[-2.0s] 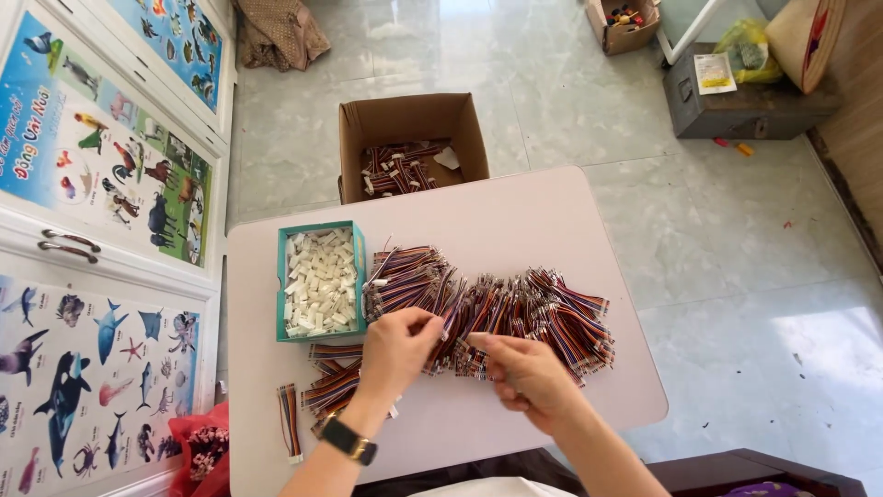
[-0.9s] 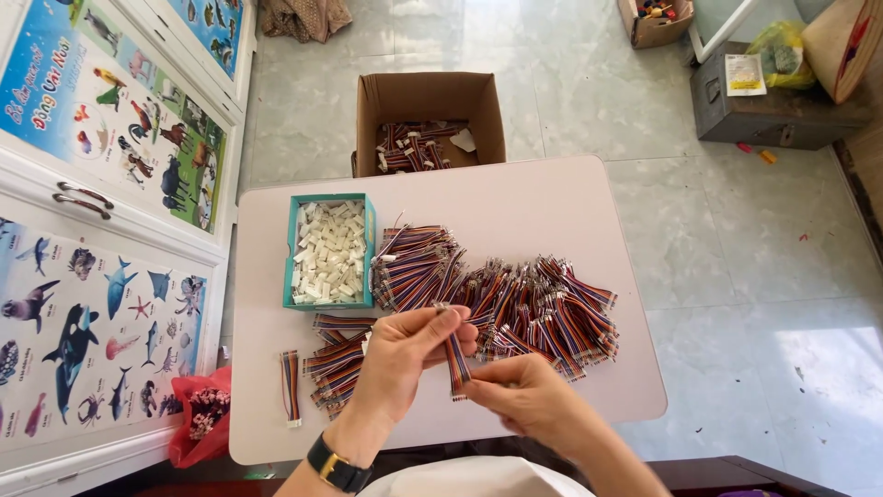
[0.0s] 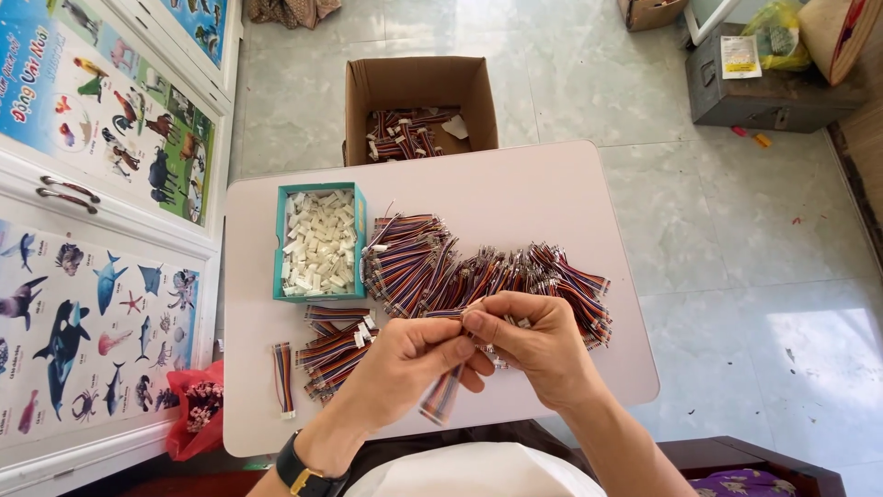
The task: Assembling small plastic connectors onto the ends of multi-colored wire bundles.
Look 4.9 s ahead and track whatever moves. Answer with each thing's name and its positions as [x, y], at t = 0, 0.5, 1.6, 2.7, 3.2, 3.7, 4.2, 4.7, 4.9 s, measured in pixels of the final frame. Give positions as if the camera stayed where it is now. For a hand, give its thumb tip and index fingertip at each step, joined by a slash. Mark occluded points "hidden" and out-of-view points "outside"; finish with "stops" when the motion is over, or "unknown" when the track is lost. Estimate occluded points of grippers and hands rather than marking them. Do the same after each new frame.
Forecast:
multi-colored wire bundle: [450, 373] [436, 378] [408, 391] [438, 366] [439, 356] [438, 356] [366, 355] hidden hidden
handful of white plastic connectors: [505, 345] [508, 365] [512, 379] [510, 355] [502, 351] [499, 358] [494, 370] stops
white plastic connector: hidden [475, 324] [468, 360] [462, 361] [460, 350] [457, 357] [391, 348] hidden hidden
left hand: [469, 345]/[488, 346] [456, 356]/[468, 357] [448, 371]/[453, 385] [447, 373]/[454, 382] [447, 368]/[452, 378] [444, 369]/[435, 393] [382, 357]/[378, 359] [442, 324]/[444, 327] [446, 335]/[459, 325]
right hand: [475, 321]/[467, 323] [486, 343]/[467, 324] [477, 357]/[466, 351] [471, 359]/[465, 356] [463, 356]/[461, 348] [461, 362]/[459, 354] [511, 335]/[501, 320] [458, 340]/[448, 352] [454, 344]/[450, 357]

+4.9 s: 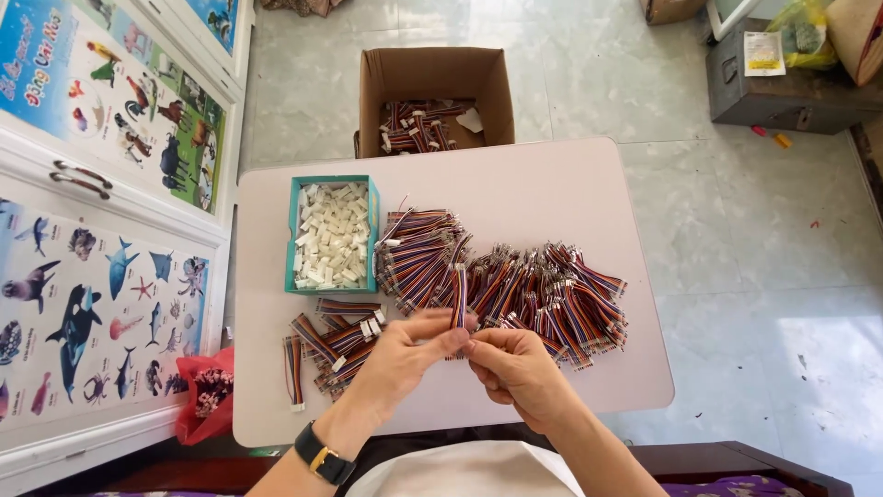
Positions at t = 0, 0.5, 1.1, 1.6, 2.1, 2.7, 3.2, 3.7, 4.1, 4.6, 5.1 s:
multi-colored wire bundle: [459, 306] [458, 361] [449, 363] [452, 392] [377, 379] [456, 381] [416, 394] [411, 394] [416, 390] [451, 364] [451, 364]
handful of white plastic connectors: [507, 377] [508, 360] [527, 357] [521, 378] [513, 374] [518, 382] [523, 389] [526, 391] hidden hidden hidden
white plastic connector: hidden hidden hidden [488, 339] [485, 336] [466, 365] [474, 361] [476, 370] [474, 370] [471, 358] [471, 357]
left hand: [464, 335]/[477, 326] [477, 340]/[491, 342] [473, 347]/[488, 344] [480, 376]/[491, 383] [407, 344]/[422, 349] [463, 391]/[477, 390] [457, 381]/[460, 396] [459, 386]/[459, 398] [464, 381]/[465, 390] [454, 374]/[454, 392] [452, 372]/[459, 385]
right hand: [470, 344]/[466, 358] [508, 320]/[486, 321] [514, 322]/[485, 311] [501, 350]/[484, 342] [494, 346]/[483, 340] [479, 380]/[463, 373] [490, 360]/[474, 359] [489, 368]/[471, 357] [486, 368]/[477, 362] [480, 360]/[476, 355] [479, 356]/[473, 351]

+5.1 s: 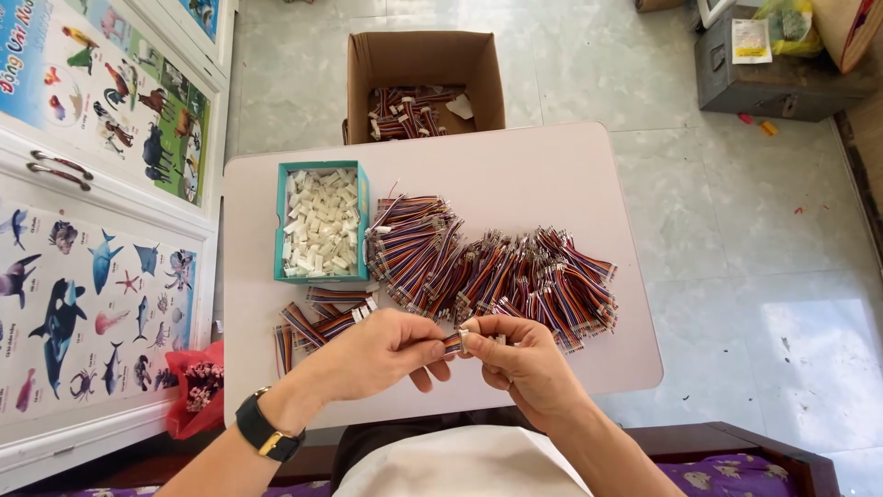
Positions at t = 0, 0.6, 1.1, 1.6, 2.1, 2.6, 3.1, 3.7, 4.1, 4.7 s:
multi-colored wire bundle: [444, 347] [444, 339] [438, 334] [452, 326] [377, 328] hidden hidden hidden hidden hidden
multi-colored wire bundle: hidden hidden hidden hidden hidden [568, 306] [522, 293] [510, 368] [483, 344] [496, 344]
handful of white plastic connectors: hidden hidden hidden hidden hidden hidden hidden hidden [567, 347] [556, 369]
white plastic connector: [464, 340] [460, 336] [474, 325] [471, 325] [398, 324] hidden hidden hidden hidden hidden
white plastic connector: hidden hidden hidden hidden hidden hidden hidden hidden [551, 313] [516, 321]
left hand: [445, 354]/[452, 367] [443, 346]/[439, 367] [456, 342]/[448, 338] [449, 340]/[444, 339] [388, 335]/[382, 330] [489, 347]/[491, 346] [526, 321]/[538, 310] [542, 348]/[553, 359] [508, 320]/[522, 323] [509, 349]/[521, 354]
right hand: [471, 339]/[465, 335] [464, 344]/[460, 338] [478, 326]/[475, 324] [477, 326]/[473, 322] [548, 325]/[544, 338] [597, 330]/[587, 345] [529, 334]/[523, 350] [539, 313]/[518, 319] [564, 318]/[522, 293] [520, 335]/[504, 323]

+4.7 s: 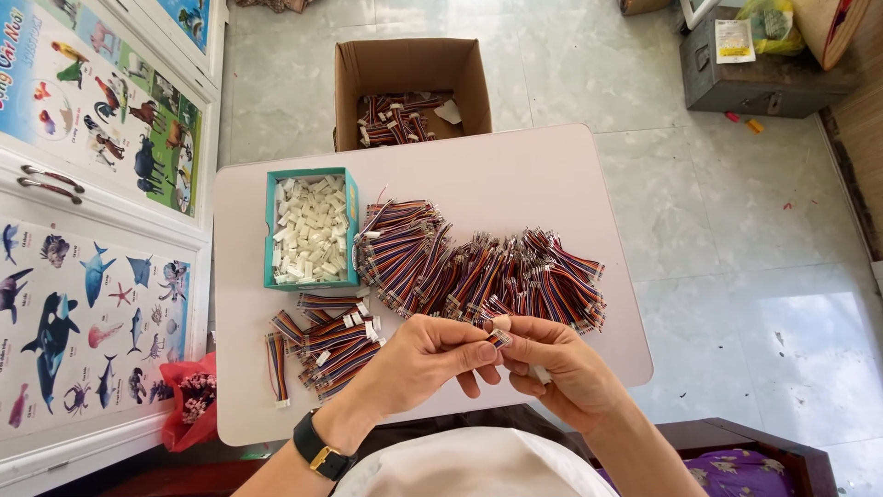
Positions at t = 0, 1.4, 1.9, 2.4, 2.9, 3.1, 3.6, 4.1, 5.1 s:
multi-colored wire bundle: [480, 348] [431, 372] [457, 360] [464, 353] [460, 346] [461, 345] [461, 342] [458, 343] [354, 325]
handful of white plastic connectors: [541, 371] [543, 373] [540, 378] [523, 353] [515, 348] [512, 348] [510, 348] [513, 353] hidden
white plastic connector: [501, 324] [493, 350] [489, 352] [481, 355] [478, 343] [476, 343] [478, 341] [479, 345] [376, 319]
left hand: [491, 353]/[503, 357] [475, 360]/[474, 378] [476, 366]/[475, 377] [472, 359]/[470, 375] [463, 358]/[456, 379] [462, 355]/[453, 378] [469, 357]/[462, 377] [467, 347]/[452, 370] [364, 332]/[361, 325]
right hand: [505, 338]/[489, 326] [506, 351]/[492, 338] [498, 350]/[489, 341] [488, 356]/[482, 348] [485, 346]/[480, 339] [480, 348]/[475, 341] [483, 352]/[477, 341] [480, 353]/[476, 348] [582, 314]/[574, 316]

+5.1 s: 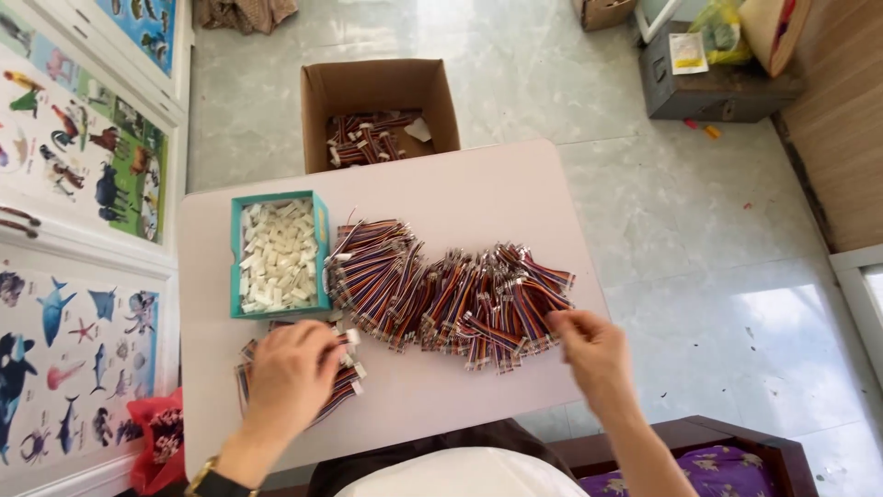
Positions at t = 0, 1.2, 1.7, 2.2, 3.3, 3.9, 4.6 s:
multi-colored wire bundle: [535, 306] [488, 314] [474, 361] [459, 374] [433, 386] [414, 403] [412, 400]
handful of white plastic connectors: hidden hidden hidden [499, 355] hidden [526, 389] [525, 393]
white plastic connector: hidden hidden hidden hidden [465, 346] [481, 367] [475, 372]
left hand: [339, 351]/[336, 344] [495, 322]/[508, 321] [491, 343]/[507, 344] [479, 342]/[492, 347] [457, 369]/[467, 371] [455, 384]/[458, 398] [457, 386]/[457, 397]
right hand: [555, 318]/[548, 321] [506, 332]/[505, 341] [515, 310]/[493, 304] [496, 317]/[480, 323] [477, 356]/[463, 354] [493, 364]/[477, 354] [488, 372]/[473, 359]

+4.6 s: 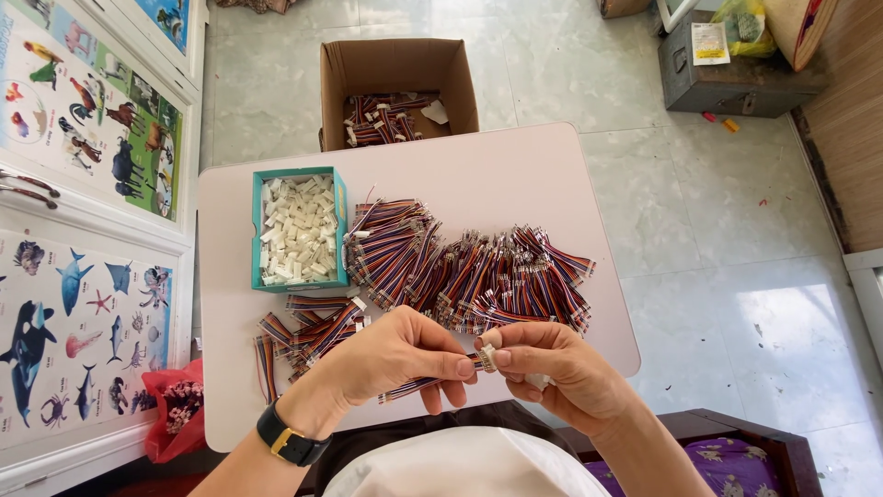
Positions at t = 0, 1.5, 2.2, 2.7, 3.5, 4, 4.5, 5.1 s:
multi-colored wire bundle: [425, 381] [443, 338] hidden hidden hidden hidden hidden hidden
multi-colored wire bundle: [570, 262] [570, 262] [560, 252] [483, 286] [465, 343] [445, 341] [452, 370] [450, 373]
handful of white plastic connectors: [538, 380] hidden hidden [533, 361] [517, 342] [511, 345] [523, 370] [519, 369]
white plastic connector: [488, 356] [462, 337] hidden hidden hidden hidden hidden hidden
white plastic connector: hidden hidden hidden hidden hidden hidden [490, 344] [486, 321]
left hand: [473, 368]/[470, 380] [452, 350]/[452, 371] [388, 317]/[393, 304] [491, 302]/[492, 307] [483, 324]/[503, 324] [462, 314]/[479, 315] [479, 362]/[490, 369] [475, 363]/[485, 367]
right hand: [501, 357]/[487, 343] [468, 344]/[461, 335] [578, 274]/[582, 279] [506, 325]/[506, 345] [514, 302]/[494, 307] [504, 298]/[468, 288] [497, 320]/[492, 327] [495, 334]/[481, 320]

